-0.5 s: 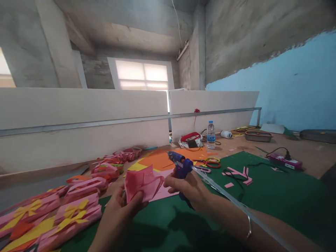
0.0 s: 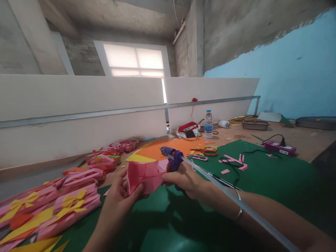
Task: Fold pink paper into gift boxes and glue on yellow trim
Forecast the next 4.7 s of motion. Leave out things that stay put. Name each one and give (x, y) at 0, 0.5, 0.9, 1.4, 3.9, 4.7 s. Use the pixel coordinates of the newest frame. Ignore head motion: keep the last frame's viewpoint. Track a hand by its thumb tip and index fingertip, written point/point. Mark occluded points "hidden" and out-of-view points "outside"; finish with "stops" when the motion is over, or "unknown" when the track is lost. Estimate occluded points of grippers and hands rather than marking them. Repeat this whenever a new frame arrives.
folded pink paper box: (146, 176) (143, 177) (151, 185) (149, 185) hidden (138, 175)
blue hot glue gun: (173, 158) (173, 161) (177, 163) (175, 166) (236, 158) (228, 162)
left hand: (151, 181)/(137, 165) (149, 182)/(137, 166) (155, 191)/(147, 170) (155, 192)/(145, 168) unknown
right hand: (161, 178)/(162, 183) (161, 172)/(165, 171) (161, 174)/(165, 174) (163, 180)/(168, 177) (231, 156)/(229, 153) (154, 176)/(150, 176)

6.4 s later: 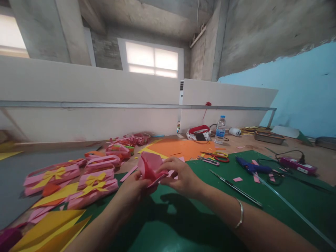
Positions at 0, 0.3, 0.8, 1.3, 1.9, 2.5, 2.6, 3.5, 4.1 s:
folded pink paper box: (152, 169) (147, 169) (150, 170) (148, 169) (149, 171) (154, 163) stops
left hand: (158, 183)/(157, 173) (158, 179)/(158, 174) (158, 174)/(156, 173) (157, 171)/(152, 164) unknown
right hand: (160, 183)/(155, 175) (161, 180)/(151, 176) (159, 178)/(159, 181) unknown

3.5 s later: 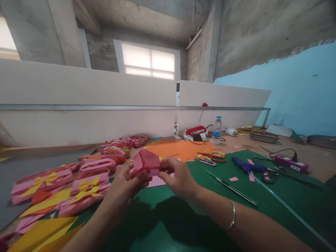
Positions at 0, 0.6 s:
right hand: (160, 174)/(156, 167) (157, 176)/(153, 177)

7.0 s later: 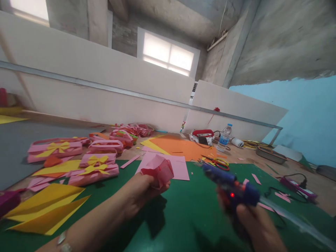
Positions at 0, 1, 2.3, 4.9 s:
folded pink paper box: (158, 171) (159, 170) (161, 170) (167, 199)
blue hot glue gun: hidden (247, 179) (247, 179) (249, 169)
left hand: (161, 188)/(163, 172) (165, 187)/(169, 172) (170, 177)/(172, 164) (173, 172)/(178, 167)

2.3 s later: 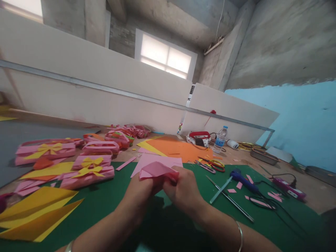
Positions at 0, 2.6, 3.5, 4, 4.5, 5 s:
folded pink paper box: (158, 172) (164, 201) (166, 203) (177, 206) (172, 206) (177, 205)
blue hot glue gun: (242, 180) (244, 170) (211, 181) (207, 181) (203, 180) (210, 180)
left hand: (167, 178)/(169, 166) (171, 174)/(175, 168) (163, 188)/(174, 173) (176, 200)/(180, 184) (171, 195)/(177, 177) (178, 193)/(181, 179)
right hand: (168, 182)/(172, 186) (237, 175)/(229, 183) (190, 197)/(187, 192) unknown

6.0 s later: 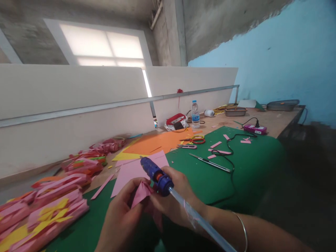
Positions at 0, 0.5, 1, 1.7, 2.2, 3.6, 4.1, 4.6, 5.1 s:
folded pink paper box: (146, 200) (140, 198) (142, 200) (142, 199) (142, 200) (142, 204) (134, 198) (125, 191) (113, 184)
blue hot glue gun: (158, 176) (172, 183) (168, 184) (172, 186) (170, 186) (169, 187) (200, 163) (221, 146) (221, 146)
right hand: (150, 194)/(153, 185) (168, 197)/(164, 192) (165, 202)/(159, 197) (167, 204)/(162, 193) (166, 205)/(159, 193) (163, 211)/(159, 207) unknown

